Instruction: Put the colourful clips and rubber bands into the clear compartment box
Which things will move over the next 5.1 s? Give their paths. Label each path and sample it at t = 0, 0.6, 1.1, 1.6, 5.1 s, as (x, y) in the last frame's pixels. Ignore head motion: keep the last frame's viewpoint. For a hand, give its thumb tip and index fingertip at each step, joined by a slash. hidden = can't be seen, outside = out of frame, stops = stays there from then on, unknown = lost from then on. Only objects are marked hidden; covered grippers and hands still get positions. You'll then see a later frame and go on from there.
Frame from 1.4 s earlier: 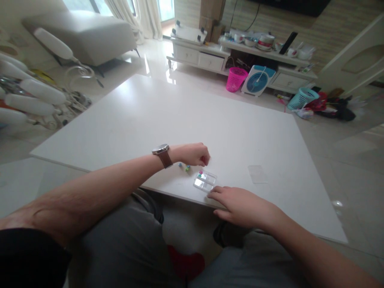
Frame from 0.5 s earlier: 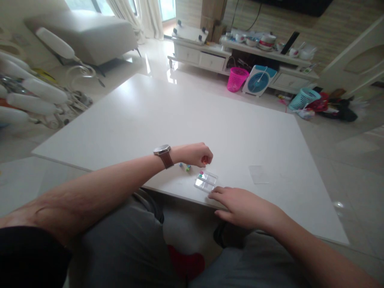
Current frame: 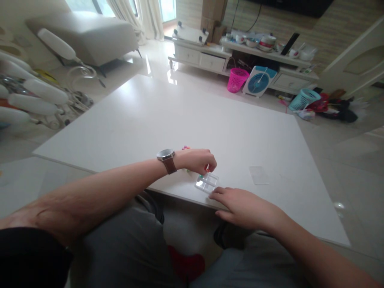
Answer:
orange push pin: (206, 170) (206, 172) (206, 174) (205, 174) (208, 181)
left hand: (206, 172)/(208, 175) (205, 175)/(208, 179) (206, 176)/(205, 179) (204, 175)/(207, 178) (186, 164)/(190, 166)

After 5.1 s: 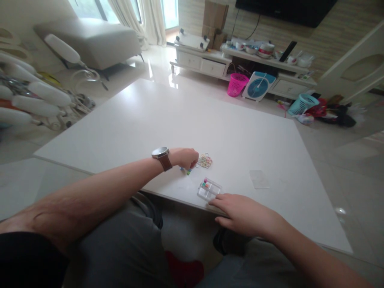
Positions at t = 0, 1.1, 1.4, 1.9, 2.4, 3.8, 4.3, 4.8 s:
yellow push pin: (191, 170) hidden hidden hidden (210, 183) stops
green push pin: (188, 173) (188, 173) (188, 173) (188, 173) (188, 173) (188, 173) (190, 171) (194, 167)
left hand: (186, 167)/(190, 169) (211, 180)/(213, 186) (212, 181)/(213, 187) (213, 182)/(214, 187) (211, 177)/(211, 183) (199, 167)/(199, 170) (186, 171)/(192, 173) (190, 169)/(194, 169)

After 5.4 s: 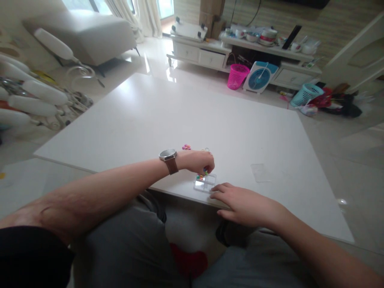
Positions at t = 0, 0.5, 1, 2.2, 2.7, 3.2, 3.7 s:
blue push pin: (182, 164) (182, 164) (182, 164) (182, 164) (182, 164) (183, 165) (203, 175)
left hand: (204, 172)/(205, 175) (204, 170)/(206, 172) (205, 173)/(206, 174) (202, 173)/(204, 177) (198, 152)/(200, 155) (182, 164)/(186, 165) (202, 173)/(207, 175)

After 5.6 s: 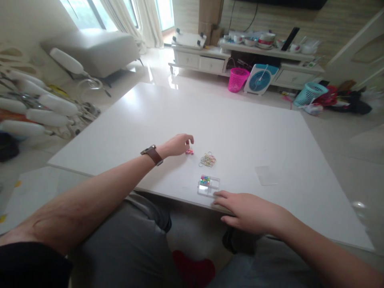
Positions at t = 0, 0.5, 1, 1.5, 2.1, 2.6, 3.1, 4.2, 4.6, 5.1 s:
small dark teal binder clip: hidden hidden hidden (189, 160) (207, 175) (205, 180) (205, 190) stops
small purple binder clip: hidden hidden hidden hidden hidden hidden hidden (191, 160) (205, 183) (204, 182)
left hand: (187, 147)/(192, 145) (188, 156)/(195, 150) (191, 159)/(196, 157) (184, 162)/(195, 156) (204, 174)/(208, 175) (204, 178)/(206, 181) (206, 179)/(206, 181) (189, 163)/(191, 163) (204, 183)/(206, 186) (200, 185)/(204, 188)
right hand: (224, 220)/(214, 209) (221, 213)/(212, 198) (223, 209)/(216, 198) (226, 210)/(218, 200) (226, 212)/(217, 201) (226, 215)/(218, 204) (228, 216)/(219, 204) (230, 213)/(221, 202) stops

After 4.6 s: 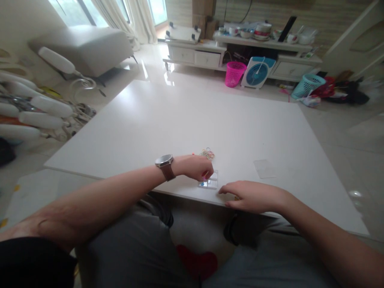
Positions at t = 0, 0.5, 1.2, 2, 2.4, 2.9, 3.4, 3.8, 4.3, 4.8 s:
left hand: (204, 178)/(205, 182) (199, 180)/(204, 184) (194, 179)/(201, 181) (185, 155)/(190, 152) (192, 160)/(194, 153) (189, 158)/(193, 154) (188, 157)/(189, 158) (186, 158)/(188, 158) stops
right hand: (229, 205)/(219, 197) (228, 205)/(219, 197) (229, 206)/(219, 198) (223, 210)/(209, 192) (222, 199)/(211, 183) (222, 197)/(214, 183) (224, 198)/(213, 186) (224, 201)/(212, 186) (223, 202)/(212, 189) (221, 201)/(212, 183)

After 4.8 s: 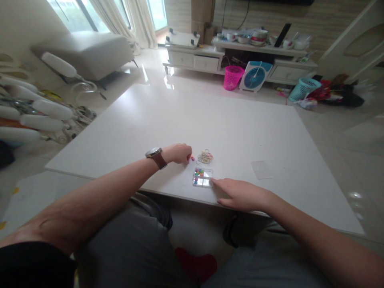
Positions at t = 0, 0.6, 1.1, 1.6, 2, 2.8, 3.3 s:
small pink binder clip: (189, 158) (195, 165) (199, 177) hidden hidden (200, 179) (200, 181)
left hand: (185, 162)/(186, 162) (193, 167)/(194, 167) (198, 177)/(200, 181) (199, 176)/(200, 180) (199, 175)/(199, 179) (200, 177)/(200, 181) (195, 180)/(201, 182)

